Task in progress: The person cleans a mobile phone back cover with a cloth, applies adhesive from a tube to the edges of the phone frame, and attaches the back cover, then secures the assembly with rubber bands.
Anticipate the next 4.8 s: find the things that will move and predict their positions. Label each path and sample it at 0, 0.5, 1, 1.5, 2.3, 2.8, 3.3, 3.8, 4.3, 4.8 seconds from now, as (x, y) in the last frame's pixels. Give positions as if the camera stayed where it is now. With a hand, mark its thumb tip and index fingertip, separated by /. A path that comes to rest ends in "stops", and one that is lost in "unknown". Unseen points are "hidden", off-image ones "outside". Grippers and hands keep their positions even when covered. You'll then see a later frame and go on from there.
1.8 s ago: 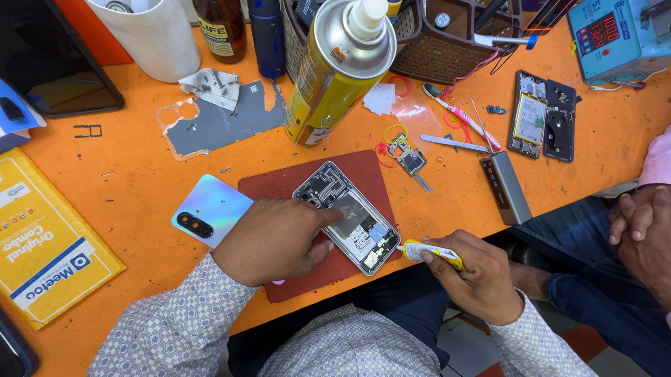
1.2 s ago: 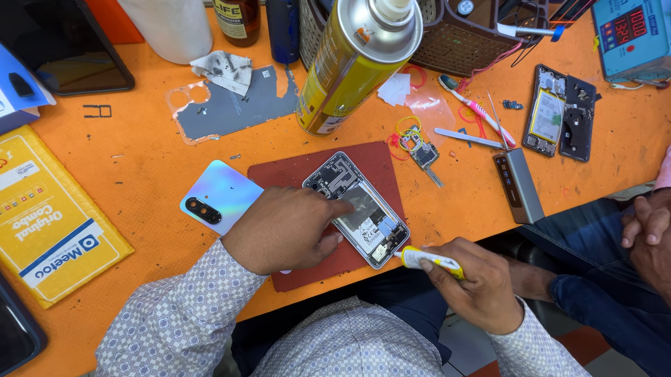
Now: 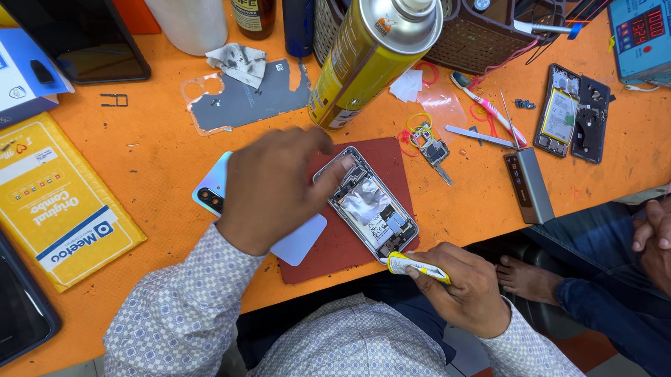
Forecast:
yellow and white adhesive tube: (416, 267) (408, 254) (397, 240) (388, 230) (377, 221) (367, 207) (352, 191) (346, 179) (352, 173) (369, 161)
left hand: (349, 164)/(323, 156) (297, 108)/(274, 129) (293, 105)/(275, 132) (289, 103)/(273, 133) (292, 106)/(277, 134) (290, 105)/(275, 133) (286, 104)/(271, 133) (283, 107)/(271, 136) stops
right hand: (411, 272)/(409, 255) (402, 259)/(402, 243) (392, 244)/(391, 228) (382, 234)/(382, 216) (371, 225)/(372, 210) (360, 211)/(360, 197) (345, 195)/(346, 180) (340, 180)/(341, 169) (346, 172)/(348, 165) (360, 160)/(370, 157)

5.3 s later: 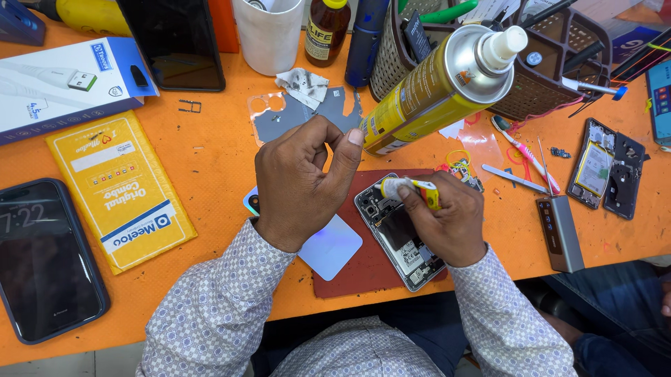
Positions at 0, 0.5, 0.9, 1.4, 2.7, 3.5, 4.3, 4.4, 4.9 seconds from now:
yellow and white adhesive tube: (411, 190) (392, 205) (398, 219) (410, 239) (585, 147) (601, 41) stops
iridescent light blue phone back cover: (323, 242) (323, 242) (323, 242) (323, 242) (323, 242) (323, 242) (320, 218) (350, 213) (380, 219)
left hand: (358, 132)/(337, 156) (358, 132)/(337, 156) (358, 133)/(337, 156) (357, 129)/(336, 154) (360, 119)/(341, 142) (327, 110)/(314, 132) (319, 119)/(310, 112) (349, 183)/(336, 118) (301, 108)/(317, 82)
right hand: (403, 188)/(410, 183) (385, 207)/(388, 197) (391, 221)/(392, 208) (402, 240)/(404, 228) (571, 156)/(582, 140) (563, 99)/(570, 87) (328, 269)/(356, 183) (350, 261)/(387, 176) (382, 267)/(424, 187)

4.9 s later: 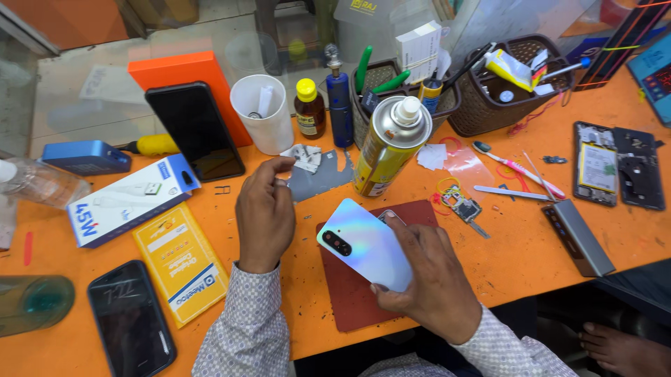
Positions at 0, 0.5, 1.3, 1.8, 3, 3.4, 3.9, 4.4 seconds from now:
iridescent light blue phone back cover: (367, 246) (478, 236) (457, 235) (403, 245) (402, 251) (402, 251) (397, 252) (403, 259)
smartphone body frame: (395, 220) (395, 220) (395, 220) (395, 220) hidden hidden hidden (402, 259)
left hand: (282, 176)/(289, 156) (388, 260)/(394, 244) (391, 283)/(410, 261) (350, 212)/(350, 209) (356, 232)/(353, 232) (355, 232)/(352, 231) (358, 231)/(355, 229) (382, 232)/(366, 225)
right hand: (380, 288)/(392, 212) (477, 266)/(499, 216) (453, 271)/(464, 229) (408, 282)/(410, 239) (403, 290)/(408, 247) (401, 290)/(407, 246) (401, 294)/(414, 226) (421, 281)/(440, 227)

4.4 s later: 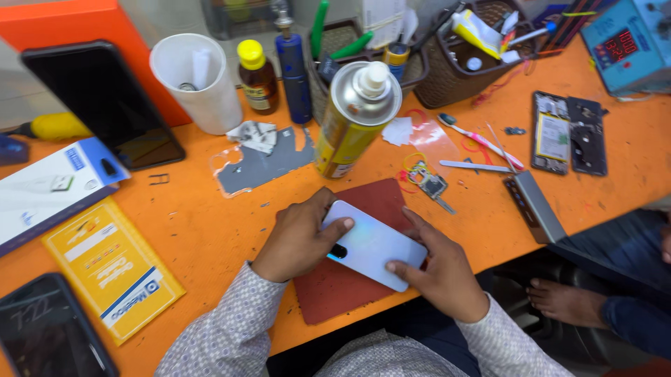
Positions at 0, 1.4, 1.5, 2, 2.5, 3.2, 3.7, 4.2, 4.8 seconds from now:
iridescent light blue phone back cover: (372, 246) (370, 255) (369, 253) (370, 249) (369, 246) (367, 245) (368, 252) (367, 264) (370, 259)
smartphone body frame: (372, 248) (370, 255) (369, 253) (370, 249) (369, 246) (368, 245) (368, 252) (367, 264) (370, 259)
small white cleaning cloth: (397, 131) (397, 131) (393, 131) (406, 82) (363, 84) (359, 86) (599, 204) (360, 216) (362, 201)
left hand: (350, 221)/(332, 214) (380, 228)/(381, 228) (379, 225)/(381, 224) (378, 223)/(376, 222) (376, 220)/(373, 223) (373, 221)/(373, 223) (376, 227)/(375, 225) (372, 235)/(376, 223) (380, 236)/(372, 236)
right hand: (391, 268)/(408, 210) (394, 131)/(402, 116) (393, 131)/(398, 121) (418, 70)/(403, 58) (372, 84)/(357, 68) (370, 81)/(354, 72) (516, 190)/(508, 172) (374, 226)/(366, 213) (368, 208)/(370, 196)

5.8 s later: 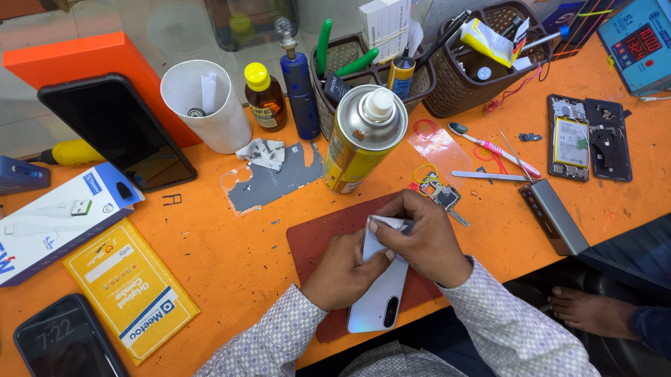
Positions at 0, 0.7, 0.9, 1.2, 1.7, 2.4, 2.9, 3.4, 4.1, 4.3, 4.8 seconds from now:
iridescent light blue phone back cover: (381, 281) (385, 281) (387, 281) (383, 281) (382, 284) (381, 272) (388, 280) (387, 284) (391, 290) stops
smartphone body frame: (381, 281) (385, 281) (387, 281) (383, 281) (382, 284) (381, 272) (388, 280) (387, 284) (391, 290) stops
small white cleaning cloth: (382, 221) (388, 241) (397, 246) (384, 239) (380, 241) (398, 226) (378, 218) (384, 224) (419, 227) (417, 230) (408, 231)
left hand: (392, 255)/(390, 247) (397, 273)/(387, 265) (397, 276)/(388, 266) (395, 271)/(385, 264) (394, 270)/(382, 262) (390, 260)/(383, 252) (396, 257)/(398, 254) (399, 263)/(393, 256) (399, 267)/(403, 260) stops
right hand: (373, 226)/(382, 218) (392, 249)/(388, 233) (386, 259)/(392, 238) (397, 247)/(387, 233) (383, 242)/(385, 236) (397, 226)/(385, 221) (386, 214)/(384, 218) (380, 233)/(386, 227) (424, 220)/(409, 220) (421, 225)/(408, 222) (401, 237)/(407, 232)

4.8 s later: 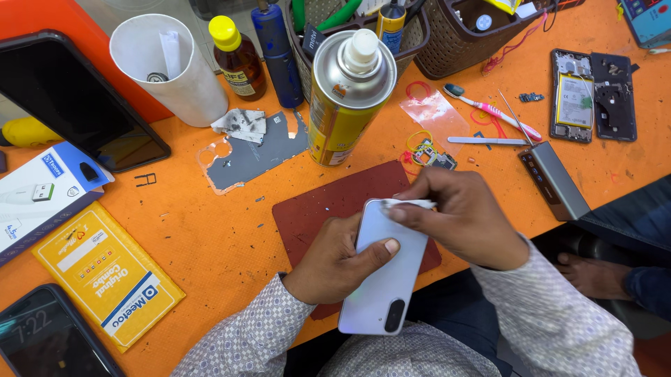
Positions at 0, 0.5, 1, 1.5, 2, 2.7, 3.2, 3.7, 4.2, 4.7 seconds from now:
iridescent light blue phone back cover: (384, 267) (376, 261) (376, 259) (380, 245) (335, 270) (321, 281) (316, 279) (305, 281) (308, 285) (309, 275)
smartphone body frame: (384, 267) (376, 261) (376, 259) (380, 245) (335, 270) (321, 281) (316, 279) (305, 281) (308, 285) (309, 275)
small white cleaning cloth: (404, 204) (383, 204) (369, 216) (405, 207) (353, 257) (322, 257) (325, 243) (304, 256) (302, 255) (334, 226)
left hand: (395, 243)/(397, 238) (386, 239)/(384, 224) (389, 241)/(382, 231) (387, 239)/(386, 221) (342, 281)/(348, 260) (320, 292)/(316, 284) (311, 288)/(307, 285) (306, 287)/(303, 282) (304, 288)/(301, 289) (297, 286)/(294, 292)
right hand: (396, 211)/(403, 205) (380, 214)/(387, 205) (385, 224)/(379, 207) (405, 211)/(404, 195) (365, 262)/(365, 248) (326, 265)/(315, 251) (331, 256)/(323, 244) (314, 270)/(309, 256) (320, 262)/(315, 252) (335, 234)/(332, 229)

